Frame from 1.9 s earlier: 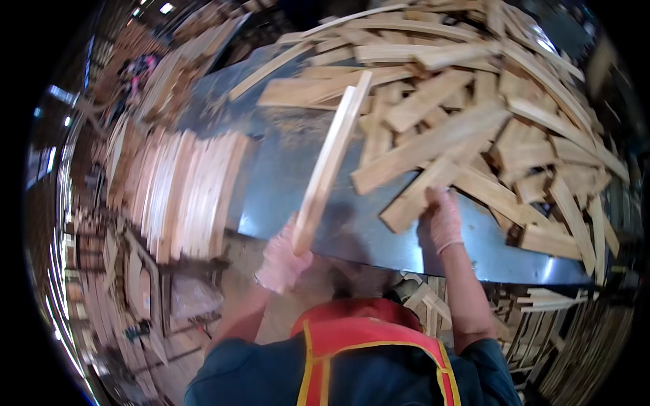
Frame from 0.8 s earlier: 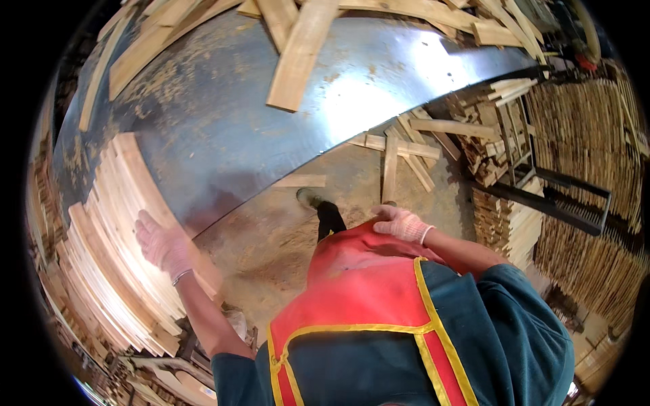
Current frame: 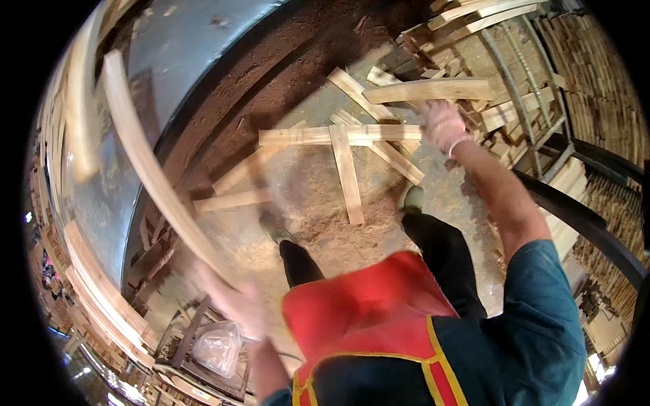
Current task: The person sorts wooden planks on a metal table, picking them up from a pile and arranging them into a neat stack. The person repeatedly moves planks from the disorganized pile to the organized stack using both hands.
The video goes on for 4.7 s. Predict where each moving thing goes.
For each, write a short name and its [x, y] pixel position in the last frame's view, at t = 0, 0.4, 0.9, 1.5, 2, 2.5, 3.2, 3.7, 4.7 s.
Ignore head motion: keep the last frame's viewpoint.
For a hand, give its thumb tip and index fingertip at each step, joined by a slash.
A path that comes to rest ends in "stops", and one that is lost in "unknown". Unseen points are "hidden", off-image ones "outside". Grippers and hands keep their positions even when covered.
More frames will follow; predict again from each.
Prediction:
long wooden plank: [152, 178] [308, 149] [331, 142] [331, 142] hidden hidden hidden hidden hidden
wooden plank: [429, 90] [406, 98] [357, 137] [357, 137] hidden hidden hidden hidden hidden
wooden plank: [234, 200] [234, 200] [235, 192] [311, 161] hidden hidden hidden hidden hidden
bundle of wooden planks: hidden hidden hidden hidden [373, 156] [336, 157] [445, 204] [101, 229] [95, 215]
left hand: [237, 268]/[195, 256] [321, 220]/[298, 202] [268, 190]/[261, 194] [321, 184]/[316, 180] [313, 145]/[301, 131] [325, 156]/[320, 143] [383, 282]/[373, 227] [81, 255]/[89, 225] [90, 243]/[89, 246]
right hand: [423, 127]/[423, 106] [433, 100]/[430, 89] [405, 107]/[408, 90] [405, 107]/[411, 87] [390, 150]/[386, 152] [357, 167]/[351, 162] [398, 298]/[399, 267] [66, 242]/[86, 190] [93, 216]/[99, 199]

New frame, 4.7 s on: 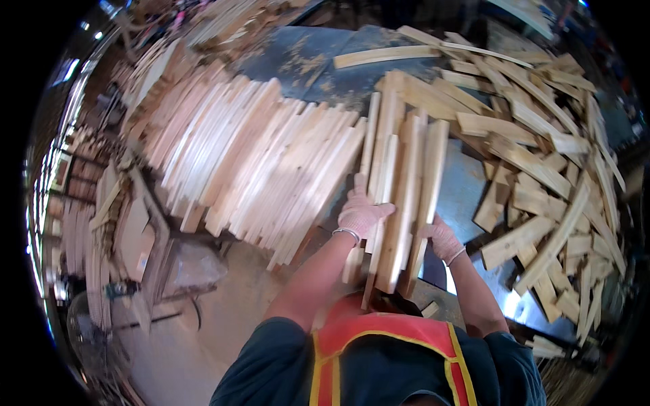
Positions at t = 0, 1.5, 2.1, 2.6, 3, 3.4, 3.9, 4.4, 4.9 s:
bundle of wooden planks: [401, 198] [317, 180] [317, 180] [317, 180] [317, 180] [317, 180] [317, 180] hidden hidden
wooden plank: hidden [390, 130] [390, 130] [389, 143] [340, 192] [339, 189] [339, 189] hidden hidden
wide wooden plank: hidden [406, 201] [406, 201] [406, 201] [406, 201] [406, 201] [349, 191] [343, 203] hidden
wooden plank: hidden [485, 174] [481, 178] [407, 171] [379, 144] [342, 173] [342, 173] hidden hidden
wooden plank: hidden hidden hidden [402, 192] [402, 192] [402, 192] [425, 189] [360, 193] [359, 190]
left hand: [391, 209]/[358, 175] [247, 183]/[239, 161] [379, 187]/[365, 163] [388, 172]/[383, 171] [325, 229]/[321, 203] [334, 242]/[325, 208] [331, 244]/[338, 221] [323, 246]/[313, 225] [328, 180]/[317, 165]
right hand: [423, 223]/[419, 209] [248, 175]/[269, 161] [473, 193]/[496, 174] [409, 211]/[431, 176] [404, 196]/[418, 173] [371, 214]/[389, 192] [421, 209]/[437, 180] [378, 152]/[387, 137] [369, 197]/[371, 178]

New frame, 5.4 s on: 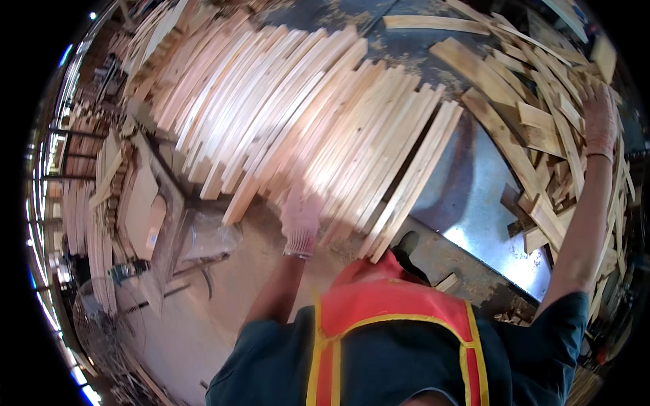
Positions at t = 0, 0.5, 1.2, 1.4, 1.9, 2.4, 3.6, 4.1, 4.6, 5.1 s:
wooden plank: hidden hidden [403, 165] [433, 156] [507, 306] [527, 349] hidden hidden hidden hidden
wooden plank: hidden hidden hidden hidden hidden hidden hidden [420, 181] [422, 164] hidden
wooden plank: hidden hidden hidden hidden hidden hidden hidden [490, 180] [470, 184] hidden
batch of aligned wooden planks: hidden hidden hidden hidden hidden hidden hidden [383, 165] [383, 165] [415, 168]
left hand: [316, 194]/[304, 186] [314, 231]/[326, 231] [358, 220]/[365, 210] [419, 215]/[406, 179] [474, 267]/[513, 257] [530, 229]/[550, 203] [530, 301]/[542, 284] [399, 247]/[393, 213] [408, 222]/[398, 202] [366, 237]/[365, 235]
right hand: [596, 85]/[588, 78] [422, 173]/[436, 168] [408, 185]/[411, 160] [427, 192]/[434, 167] [499, 326]/[517, 305] [525, 343]/[522, 345] [534, 350]/[531, 345] [506, 257]/[521, 236] [464, 210]/[466, 193] [437, 158]/[439, 149]

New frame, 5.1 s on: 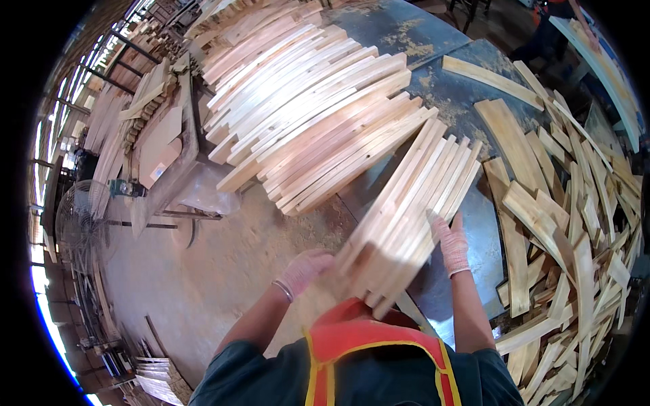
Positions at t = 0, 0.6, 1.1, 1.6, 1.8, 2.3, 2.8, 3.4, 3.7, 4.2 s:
batch of aligned wooden planks: [408, 215] [465, 166] [390, 207] [385, 199] [385, 199] [395, 207] [358, 127] [281, 90] [295, 87] [295, 87]
wooden plank: hidden hidden [470, 267] [454, 254] [412, 222] hidden hidden hidden hidden hidden
wooden plank: hidden hidden hidden hidden hidden hidden hidden hidden [515, 248] [486, 219]
left hand: [333, 258]/[336, 255] [441, 173]/[417, 129] [347, 188]/[364, 171] [272, 198]/[257, 183] [264, 188]/[276, 188] [340, 201]/[337, 180] [304, 137]/[319, 97] [243, 82]/[250, 75] [264, 83]/[268, 53] [427, 246]/[438, 201]
right hand: [435, 214]/[444, 206] [487, 200]/[511, 178] [401, 241]/[433, 220] [441, 267]/[468, 257] [401, 243]/[424, 228] [440, 223]/[451, 225] [421, 182]/[427, 183] [281, 115]/[296, 115] [409, 224]/[434, 220] [455, 236]/[461, 222]

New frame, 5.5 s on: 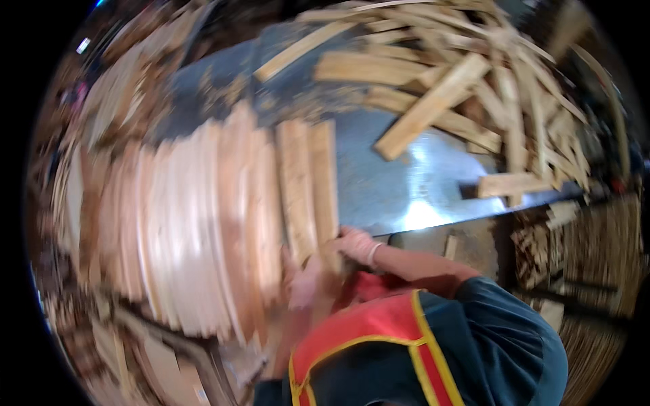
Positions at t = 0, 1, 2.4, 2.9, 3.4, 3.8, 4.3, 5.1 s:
wooden plank: [325, 193] [293, 191] hidden hidden hidden hidden hidden hidden
wooden plank: [518, 184] [510, 187] [306, 183] hidden hidden hidden hidden hidden
bunch of long wooden planks: hidden hidden [531, 141] [509, 152] [482, 166] [394, 195] [327, 186] [314, 205]
wooden plank: hidden hidden hidden hidden hidden [464, 134] [464, 134] [450, 138]
wooden plank: hidden hidden hidden hidden hidden [471, 100] [471, 100] [451, 86]
left hand: [306, 253]/[290, 244] [330, 209]/[307, 187] [320, 227]/[299, 200] [489, 179]/[479, 170] [436, 217]/[417, 205] [385, 244]/[369, 232] [341, 236]/[315, 207] [391, 210]/[372, 185]
right hand: [327, 245]/[331, 242] [516, 199]/[521, 172] [512, 141]/[518, 132] [521, 187]/[528, 172] [475, 209]/[464, 184] [400, 195]/[384, 182] [337, 205]/[337, 195] [441, 98]/[426, 79]

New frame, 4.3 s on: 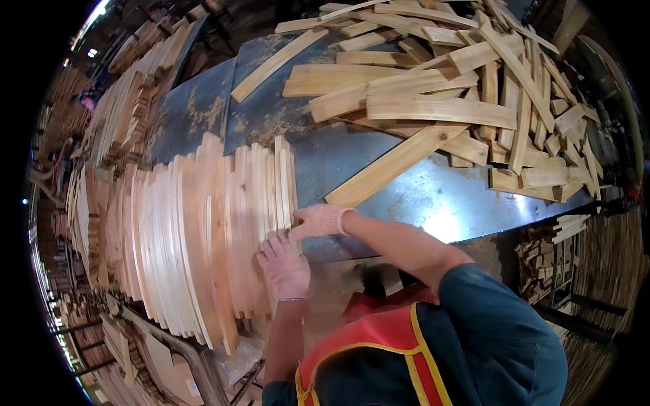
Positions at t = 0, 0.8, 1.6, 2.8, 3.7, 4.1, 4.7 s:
bunch of long wooden planks: [282, 213] [278, 229] [278, 229] [278, 229] hidden hidden hidden
wooden plank: [394, 164] [412, 158] [308, 215] [307, 223] hidden hidden hidden
wooden plank: [442, 110] [419, 94] [355, 213] [327, 208] hidden hidden hidden
wooden plank: hidden hidden [413, 129] [452, 128] [540, 234] [566, 263] [586, 231]
wooden plank: hidden hidden hidden hidden [452, 80] [452, 80] [458, 141]
left hand: [304, 258]/[277, 231] [359, 232]/[340, 206] [325, 283]/[319, 268] [325, 242]/[312, 238] [536, 229]/[560, 212] [547, 167]/[548, 140] [537, 163]/[527, 151]
right hand: [292, 231]/[300, 219] [413, 108]/[397, 88] [353, 236]/[365, 199] [433, 158]/[411, 159] [540, 274]/[546, 260] [559, 265]/[556, 268] [563, 234]/[567, 224]

